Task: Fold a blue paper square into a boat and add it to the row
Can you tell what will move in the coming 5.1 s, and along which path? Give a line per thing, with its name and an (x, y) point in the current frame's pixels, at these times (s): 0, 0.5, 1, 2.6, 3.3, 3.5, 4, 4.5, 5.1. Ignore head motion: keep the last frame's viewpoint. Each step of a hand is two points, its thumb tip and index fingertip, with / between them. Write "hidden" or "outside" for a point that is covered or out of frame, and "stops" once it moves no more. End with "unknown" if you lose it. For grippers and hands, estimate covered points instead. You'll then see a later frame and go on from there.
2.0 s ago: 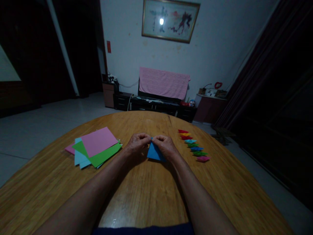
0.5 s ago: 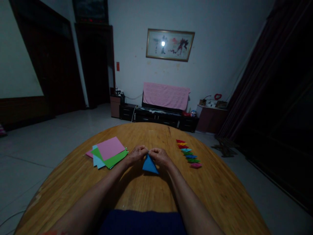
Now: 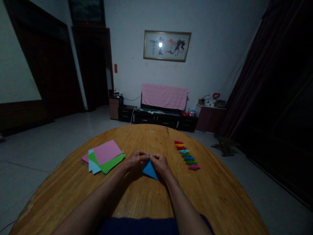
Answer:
folded blue paper: (150, 170) (148, 169) (149, 170) (152, 159) (147, 155) (148, 157) (147, 158) stops
left hand: (150, 157)/(147, 158) (148, 157)/(145, 159) (149, 156)/(147, 159) (151, 155)/(153, 156) (145, 151)/(145, 151) (147, 152)/(146, 153) (147, 153)/(147, 153) stops
right hand: (150, 156)/(150, 160) (149, 157)/(148, 160) (149, 158)/(150, 162) (153, 150)/(153, 151) (149, 153)/(147, 154) (149, 152)/(147, 154) (149, 153)/(147, 155) (149, 154)/(146, 155) (146, 157)/(145, 156)

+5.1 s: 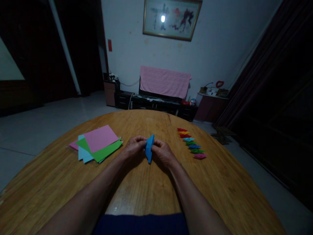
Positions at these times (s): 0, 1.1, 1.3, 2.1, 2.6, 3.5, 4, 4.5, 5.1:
folded blue paper: (149, 149) (147, 140) (147, 141) (148, 144) (152, 151) (153, 154) (151, 153) (150, 153) (147, 156)
left hand: (150, 143)/(148, 142) (148, 143)/(149, 141) (146, 145)/(149, 142) (146, 146)/(149, 144) (148, 149)/(152, 147) (148, 152)/(151, 150) (147, 150)/(150, 147) (146, 151)/(150, 148) (142, 153)/(147, 151)
right hand: (148, 145)/(146, 143) (151, 145)/(147, 142) (151, 146)/(147, 142) (152, 149)/(149, 144) (155, 150)/(153, 148) (156, 152)/(153, 151) (157, 151)/(154, 150) (156, 152)/(152, 149) (153, 155)/(149, 153)

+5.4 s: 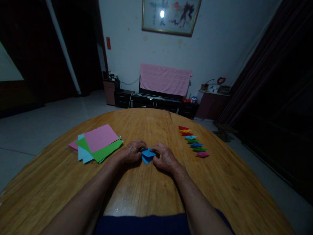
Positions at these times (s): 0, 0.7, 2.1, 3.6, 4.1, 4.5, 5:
folded blue paper: (148, 155) (149, 157) (148, 155) (146, 146) (145, 150) (151, 142) (150, 145)
right hand: (156, 157)/(150, 153) (153, 158)/(149, 156) (151, 149)/(150, 151) (154, 141)/(150, 146) (151, 145)/(148, 146) (156, 140)/(154, 140) (155, 139)/(154, 137)

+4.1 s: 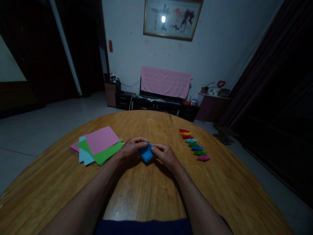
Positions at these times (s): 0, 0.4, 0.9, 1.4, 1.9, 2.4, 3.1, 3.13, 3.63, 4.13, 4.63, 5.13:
folded blue paper: (146, 153) (152, 145) (151, 148) (153, 150) (152, 151) (148, 150) (152, 141) (152, 142) (150, 143) (151, 150) (151, 153) (153, 153)
left hand: (148, 144)/(147, 143) (150, 145)/(149, 142) (150, 150)/(149, 147) (151, 150)/(150, 148) (150, 145)/(148, 146) (147, 140)/(146, 145) (149, 140)/(149, 141) (149, 140)/(150, 141) (148, 139)/(147, 143) (150, 144)/(150, 148) (149, 144)/(149, 148) (152, 145)/(153, 148)
right hand: (152, 148)/(149, 149) (157, 142)/(155, 143) (156, 142)/(155, 140) (158, 142)/(157, 144) (156, 144)/(155, 145) (154, 148)/(155, 150) (155, 144)/(155, 145) (155, 145)/(155, 145) (153, 148)/(154, 150) (157, 144)/(157, 147) (158, 147)/(158, 153) (160, 149)/(159, 152)

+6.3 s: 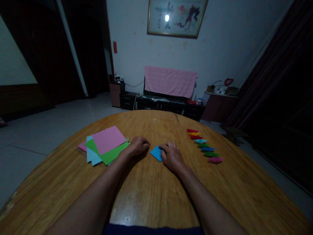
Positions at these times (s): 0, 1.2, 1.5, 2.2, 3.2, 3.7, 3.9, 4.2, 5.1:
left hand: (148, 146)/(150, 148) (152, 152)/(154, 155) (152, 152)/(157, 150) (152, 152)/(158, 149) (153, 152)/(157, 152) (153, 152)/(157, 150) (152, 151)/(155, 151) unknown
right hand: (163, 151)/(158, 147) (162, 152)/(157, 148) (160, 154)/(157, 148) (158, 157)/(156, 148) (172, 156)/(162, 155) (165, 154)/(164, 155) (164, 153)/(166, 155) (163, 153)/(159, 149) (165, 148)/(165, 151)

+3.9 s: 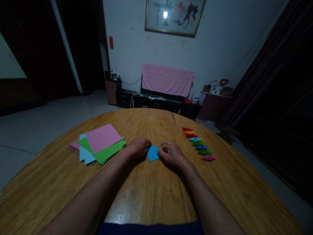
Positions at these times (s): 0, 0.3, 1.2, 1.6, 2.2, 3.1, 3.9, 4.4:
right hand: (160, 151)/(162, 153) (159, 151)/(155, 147) (161, 146)/(160, 149) (161, 153)/(154, 149) (162, 155)/(158, 154) (159, 155)/(155, 155) (159, 150)/(158, 151) (161, 149)/(157, 148)

